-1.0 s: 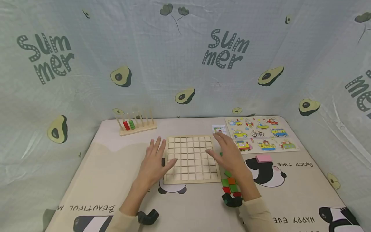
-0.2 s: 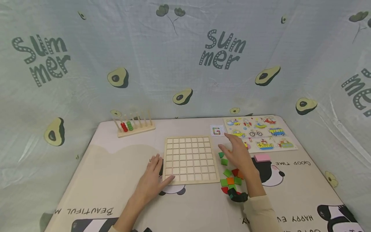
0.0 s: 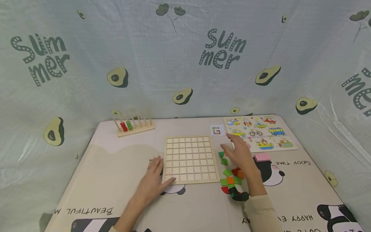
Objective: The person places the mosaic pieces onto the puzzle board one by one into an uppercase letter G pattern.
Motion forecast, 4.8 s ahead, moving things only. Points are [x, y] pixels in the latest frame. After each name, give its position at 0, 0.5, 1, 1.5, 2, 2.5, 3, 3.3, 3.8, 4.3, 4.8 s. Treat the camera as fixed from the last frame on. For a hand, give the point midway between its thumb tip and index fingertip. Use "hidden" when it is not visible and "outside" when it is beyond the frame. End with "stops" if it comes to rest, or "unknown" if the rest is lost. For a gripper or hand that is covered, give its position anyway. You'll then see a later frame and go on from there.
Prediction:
dark green quarter-circle mosaic piece: [221, 154] [221, 154] [221, 154] [221, 154] [221, 153] [222, 154] [221, 153] [220, 149] [216, 145] [203, 142] [190, 143]
right hand: [221, 140] [224, 143] [224, 146] [219, 151] [217, 155] [217, 156] [217, 154] [216, 149] [211, 144] [201, 141] [188, 142]

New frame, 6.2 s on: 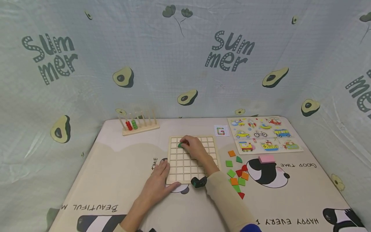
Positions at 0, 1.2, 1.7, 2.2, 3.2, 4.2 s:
right hand: [178, 144] [178, 143] [181, 145] [186, 147] [200, 150] [216, 152]

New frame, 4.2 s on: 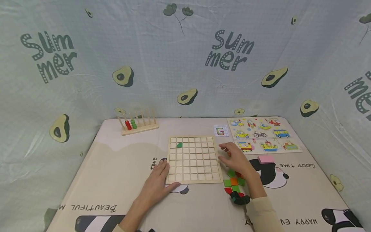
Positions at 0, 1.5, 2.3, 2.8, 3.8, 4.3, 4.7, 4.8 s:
light green square mosaic piece: hidden [228, 162] [227, 160] [225, 157] [210, 151] [201, 148] [196, 144] [194, 144]
right hand: [216, 152] [224, 163] [224, 162] [222, 158] [208, 151] [200, 148] [194, 144] [192, 144]

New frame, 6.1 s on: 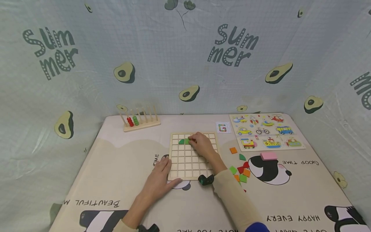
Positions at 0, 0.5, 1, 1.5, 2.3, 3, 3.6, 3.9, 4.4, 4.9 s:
right hand: [186, 140] [186, 140] [187, 142] [190, 144] [204, 143] [220, 141] [228, 145] [228, 148] [227, 150] [225, 150]

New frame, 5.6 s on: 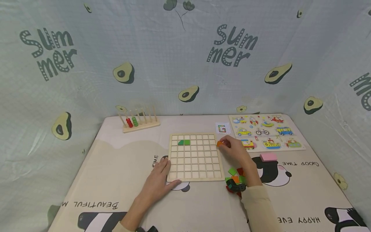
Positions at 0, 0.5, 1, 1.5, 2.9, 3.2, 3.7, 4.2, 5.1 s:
orange square mosaic piece: [220, 144] [211, 140] [201, 141] [195, 142] stops
right hand: [217, 144] [209, 140] [199, 141] [193, 140] [192, 141] [195, 141] [202, 144] [210, 146] [230, 151]

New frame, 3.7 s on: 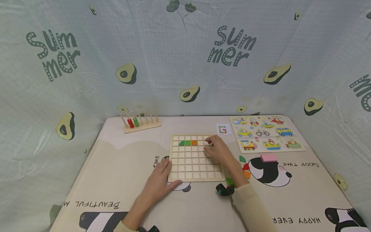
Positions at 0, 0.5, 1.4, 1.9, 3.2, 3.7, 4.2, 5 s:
dark green quarter-circle mosaic piece: hidden [242, 158] [242, 158] [242, 157] [238, 154] [227, 148] [215, 143] [203, 142]
right hand: [202, 144] [210, 146] [230, 152] [236, 156] [233, 155] [223, 149] [212, 144] [200, 142]

